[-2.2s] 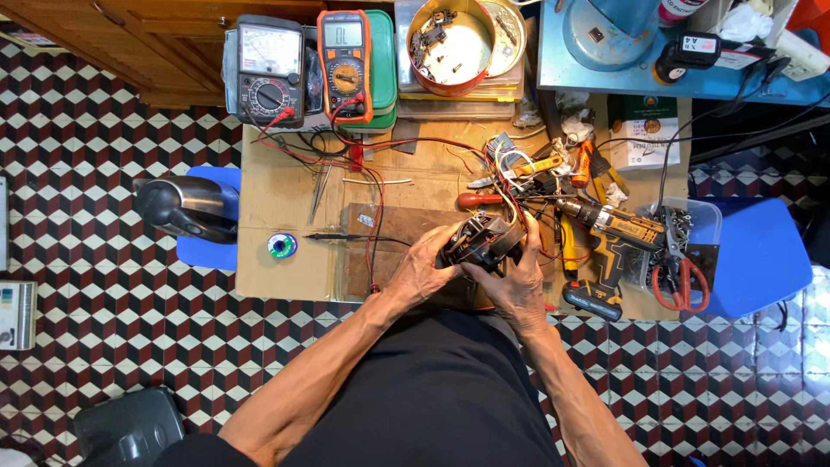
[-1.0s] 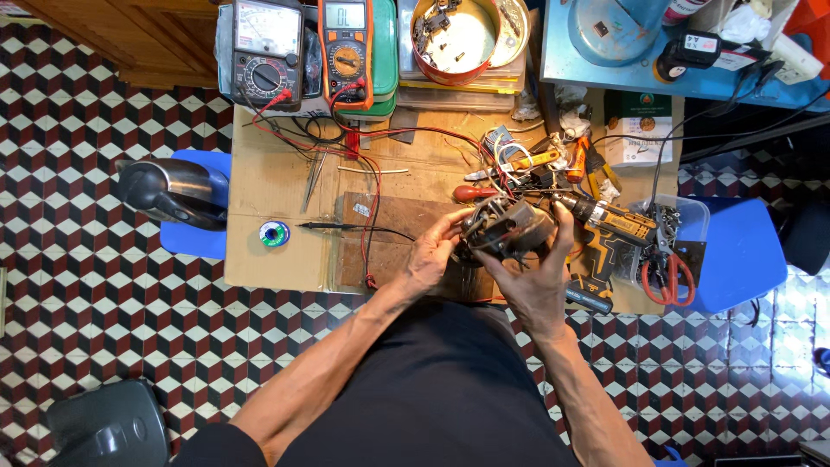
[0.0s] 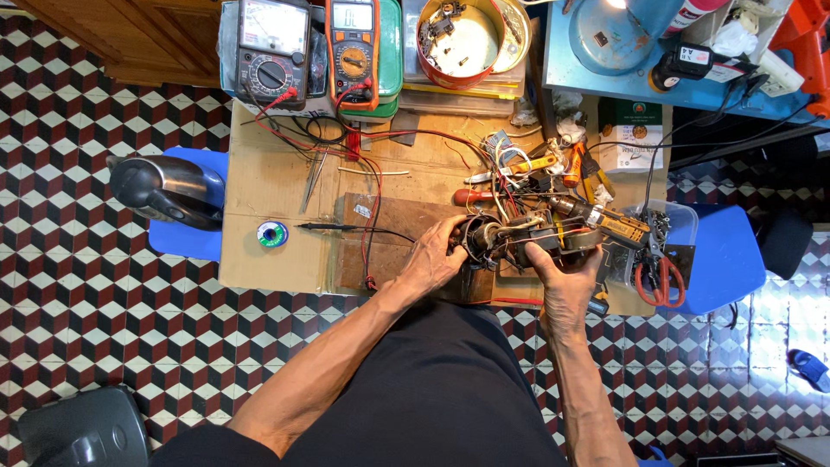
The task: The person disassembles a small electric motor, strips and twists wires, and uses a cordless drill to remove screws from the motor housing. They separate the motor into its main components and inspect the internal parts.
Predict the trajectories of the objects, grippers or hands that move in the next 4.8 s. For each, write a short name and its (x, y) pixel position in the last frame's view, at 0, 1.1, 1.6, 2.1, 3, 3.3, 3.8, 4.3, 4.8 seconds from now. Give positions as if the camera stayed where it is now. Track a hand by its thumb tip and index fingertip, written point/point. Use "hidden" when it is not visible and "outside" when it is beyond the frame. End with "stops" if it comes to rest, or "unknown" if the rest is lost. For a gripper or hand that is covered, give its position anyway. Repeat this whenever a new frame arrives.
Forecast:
copper-wound motor stator with wires: (559, 241) (581, 268) (578, 255) (564, 253) (547, 198) (534, 177) (531, 179) (497, 171) (495, 169)
metal rotor with shaft: (484, 235) (486, 226) (465, 186) (427, 173) (401, 224) (401, 229) (397, 233) (400, 227) (402, 220)
round metal motor end cap: (472, 241) (474, 237) (456, 197) (427, 188) (392, 225) (393, 229) (390, 234) (396, 228) (403, 222)
left hand: (459, 246)/(462, 215) (482, 261)/(473, 206) (473, 223)/(445, 170) (433, 195)/(415, 175) (404, 230)/(383, 213) (404, 235)/(382, 216) (395, 240)/(376, 219) (448, 192)/(440, 174) (493, 188)/(488, 173)
right hand: (531, 250)/(575, 226) (566, 278)/(580, 252) (587, 264)/(586, 238) (575, 258)/(570, 234) (583, 203)/(538, 187) (568, 180)/(518, 169) (563, 180)/(512, 175) (525, 170)/(482, 166) (524, 171)/(488, 164)

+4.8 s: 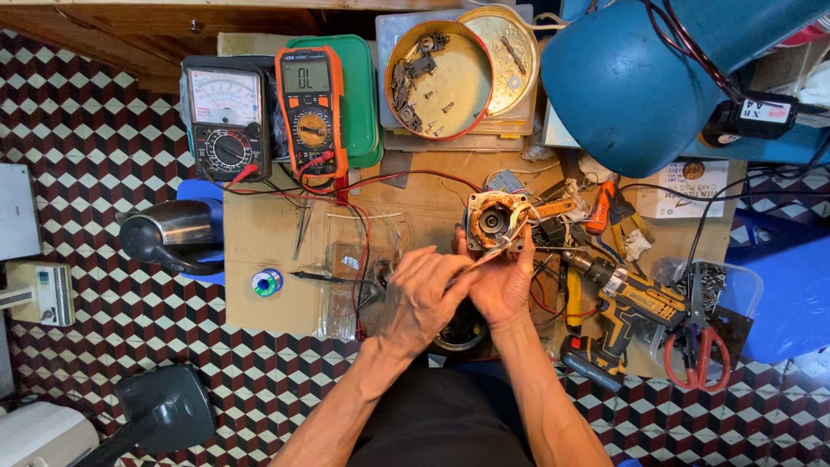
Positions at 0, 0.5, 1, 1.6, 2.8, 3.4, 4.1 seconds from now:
copper-wound motor stator with wires: (497, 222) (489, 223) (501, 216) (501, 216) (492, 217) (490, 217) (483, 213)
left hand: (475, 275)/(467, 259) (521, 304)/(533, 272) (540, 334)/(541, 280) (548, 339)/(542, 278) (545, 340)/(534, 275) (543, 338)/(532, 272) (484, 247)/(483, 222)

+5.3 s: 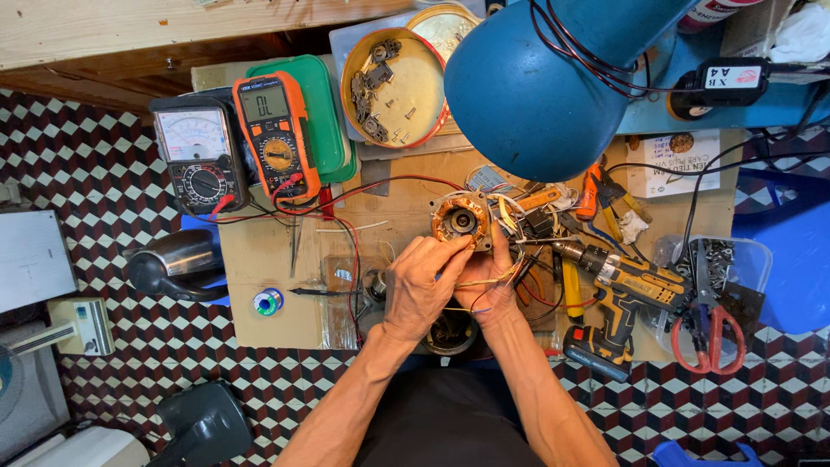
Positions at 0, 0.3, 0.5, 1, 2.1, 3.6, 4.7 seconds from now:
left hand: (463, 255)/(463, 238) (461, 255)/(461, 240) (461, 255)/(461, 239) (468, 257)/(470, 234) (427, 228)/(431, 228) (439, 239)/(440, 231) (446, 252)/(445, 240)

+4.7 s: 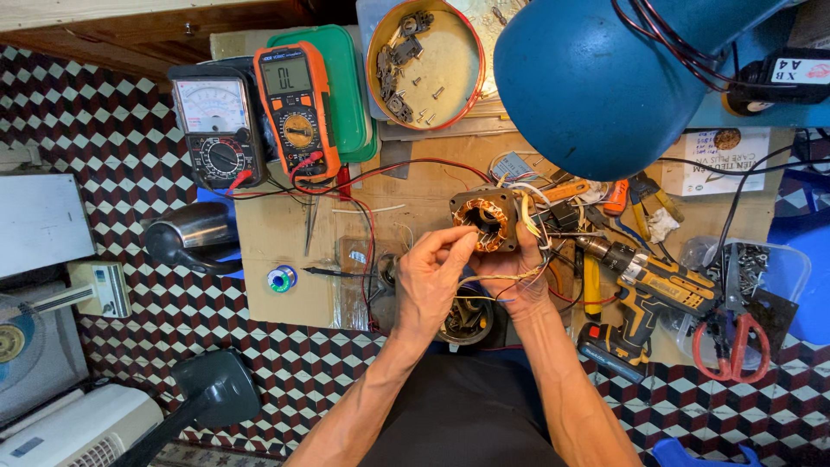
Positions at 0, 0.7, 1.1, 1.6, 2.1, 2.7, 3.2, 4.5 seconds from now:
copper-wound motor stator with wires: (485, 221) (486, 216) (446, 212) (447, 217) (434, 221) (427, 217) (432, 220) (433, 237)
left hand: (467, 241)/(467, 228) (431, 218)/(433, 203) (411, 212)/(403, 196) (414, 219)/(415, 197) (398, 220)/(414, 200) (377, 215)/(402, 197) (384, 212)/(408, 194) (389, 208)/(424, 188)
right hand: (523, 226)/(492, 204) (524, 216)/(484, 199) (483, 203)/(448, 194) (485, 206)/(447, 199) (475, 216)/(442, 202) (417, 242)/(447, 193) (414, 255)/(465, 189) (406, 275)/(489, 206)

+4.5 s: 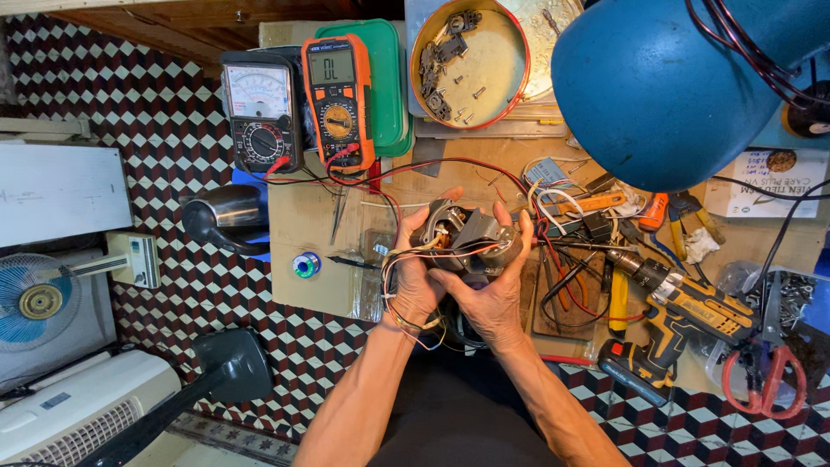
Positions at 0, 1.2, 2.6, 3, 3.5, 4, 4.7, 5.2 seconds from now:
copper-wound motor stator with wires: (467, 241) (519, 211) (515, 151) stops
metal rotor with shaft: hidden hidden hidden hidden (427, 264) (419, 259) (442, 277) (480, 282)
round metal motor end cap: hidden hidden hidden hidden (422, 272) (414, 266) (431, 285) (461, 291)
left hand: (422, 207)/(459, 190) (466, 174)/(506, 179) (513, 146)/(491, 143) (501, 129)/(491, 141) (441, 288)/(411, 241) (436, 284)/(398, 234) (459, 325)/(420, 235) (479, 326)/(458, 246)
right hand: (433, 276)/(524, 214) (483, 240)/(569, 192) (560, 184)/(516, 194) (567, 198)/(539, 203) (598, 281)/(608, 265) (516, 323)/(534, 296) (492, 327)/(517, 287) (470, 306)/(484, 266)

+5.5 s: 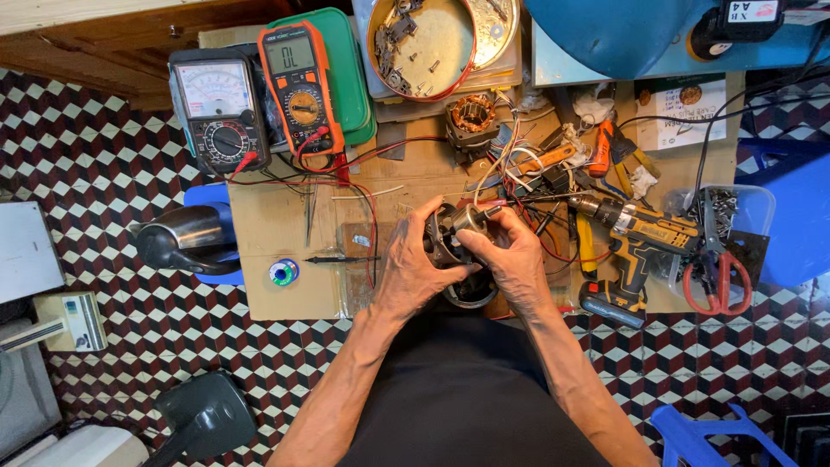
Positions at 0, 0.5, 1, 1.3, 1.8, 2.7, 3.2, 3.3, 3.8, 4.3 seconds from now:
metal rotor with shaft: (469, 222) (490, 201) (478, 204) (521, 176) (516, 202) (523, 207) (521, 192) (519, 187) (493, 186) (481, 206)
round metal motor end cap: (445, 237) (439, 246) (428, 251) (407, 261) (382, 261) (385, 213) (391, 189) stops
left hand: (472, 270)/(437, 198) (471, 271)/(430, 199) (454, 279)/(421, 214) (429, 291)/(398, 229) (400, 292)/(367, 233) (409, 231)/(363, 192) (416, 199)/(371, 170) (417, 202)/(370, 169) (409, 215)/(399, 193) (430, 236)/(427, 223)
right hand: (464, 236)/(468, 212) (490, 205)/(482, 200) (482, 211)/(478, 202) (526, 185)/(521, 180) (526, 200)/(511, 195) (539, 197)/(522, 199) (549, 183)/(523, 184) (547, 180)/(523, 181) (495, 193)/(492, 183) (482, 215)/(481, 203)

